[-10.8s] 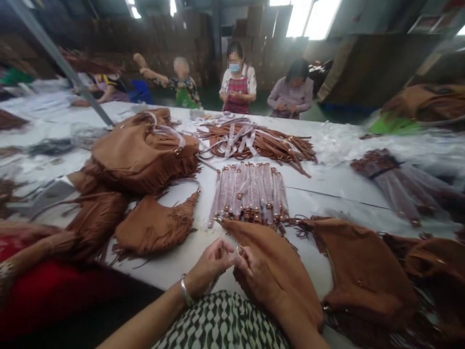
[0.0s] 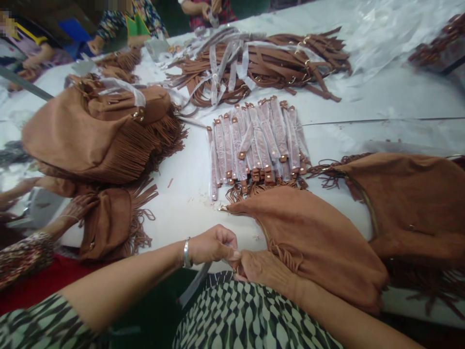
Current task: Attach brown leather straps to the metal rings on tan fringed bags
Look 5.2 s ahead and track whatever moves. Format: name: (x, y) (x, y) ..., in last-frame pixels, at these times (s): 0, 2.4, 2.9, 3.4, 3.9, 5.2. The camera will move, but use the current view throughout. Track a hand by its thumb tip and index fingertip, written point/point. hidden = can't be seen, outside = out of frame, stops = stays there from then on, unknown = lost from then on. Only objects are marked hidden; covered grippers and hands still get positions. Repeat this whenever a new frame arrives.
tan fringed bag with metal rings: hidden (308, 240) (284, 238) (269, 237) (244, 259) (267, 270)
plastic-wrapped brown leather strap: (203, 271) (198, 221) (213, 226) (175, 228) (150, 245) (152, 282)
left hand: (243, 257)/(233, 258) (237, 234)/(236, 234) (199, 200)/(206, 209) (160, 184)/(165, 194) (172, 204)/(172, 214) (170, 266)/(180, 272)

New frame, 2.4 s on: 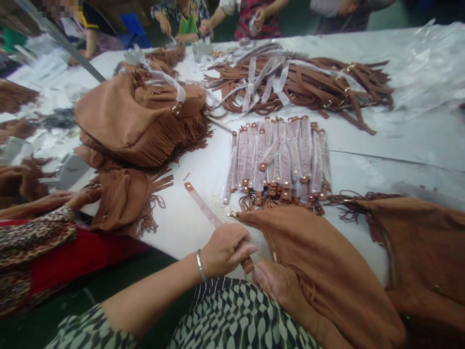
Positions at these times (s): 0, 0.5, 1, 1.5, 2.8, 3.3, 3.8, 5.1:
tan fringed bag with metal rings: (323, 271) (295, 262) (278, 256) (251, 271) (283, 291) (280, 287) (277, 282) (277, 277)
plastic-wrapped brown leather strap: (215, 222) (222, 229) (188, 222) (166, 233) (169, 270) (183, 267) (188, 256) (166, 265)
left hand: (252, 245)/(248, 244) (214, 200)/(218, 211) (185, 177)/(186, 188) (194, 199)/(190, 209) (191, 260)/(195, 267) (202, 265)/(204, 274) (207, 259)/(208, 271) (194, 252)/(188, 258)

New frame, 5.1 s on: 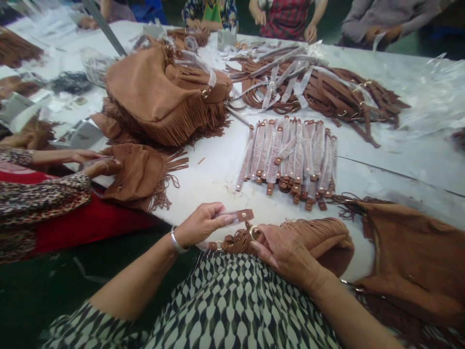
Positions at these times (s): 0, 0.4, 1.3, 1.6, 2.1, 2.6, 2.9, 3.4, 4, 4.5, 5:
tan fringed bag with metal rings: (305, 244) (303, 249) (299, 249) (301, 250) (302, 254) (298, 254) (302, 255) stops
plastic-wrapped brown leather strap: (207, 227) (197, 239) (191, 248) (191, 250) (192, 257) (197, 252) (200, 253) (206, 255) (195, 246) (202, 249) (201, 253)
left hand: (234, 218)/(223, 224) (227, 226)/(218, 232) (238, 231)/(229, 242) (238, 235)/(228, 240) (239, 236)/(227, 243) (237, 241)/(232, 247) (241, 247)/(232, 254) (239, 245)/(227, 253) (239, 233)/(228, 237) (242, 246)/(231, 255) (241, 251)/(226, 257)
right hand: (255, 242)/(259, 241) (248, 256)/(251, 250) (241, 263)/(242, 253) (241, 266)/(244, 261) (239, 266)/(243, 261) (235, 273)/(242, 267) (235, 272)/(244, 268) (238, 262)/(241, 253) (235, 253)/(243, 248) (237, 263)/(244, 256) (235, 259)/(242, 252)

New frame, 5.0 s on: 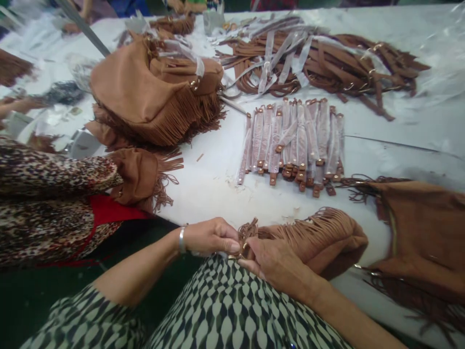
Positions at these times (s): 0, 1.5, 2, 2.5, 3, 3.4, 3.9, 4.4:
tan fringed bag with metal rings: (311, 243) (314, 239) (313, 237) (312, 235) (315, 235) (318, 236) (319, 239) (307, 247)
plastic-wrapped brown leather strap: (203, 253) (206, 245) (205, 238) (221, 247) (225, 242) (222, 247) (232, 235) (234, 202)
left hand: (244, 248)/(230, 255) (241, 235)/(230, 245) (244, 239)/(232, 245) (241, 237)/(229, 248) (251, 238)/(233, 244) (248, 234)/(235, 250) (246, 237)/(237, 235) (283, 196)/(281, 182)

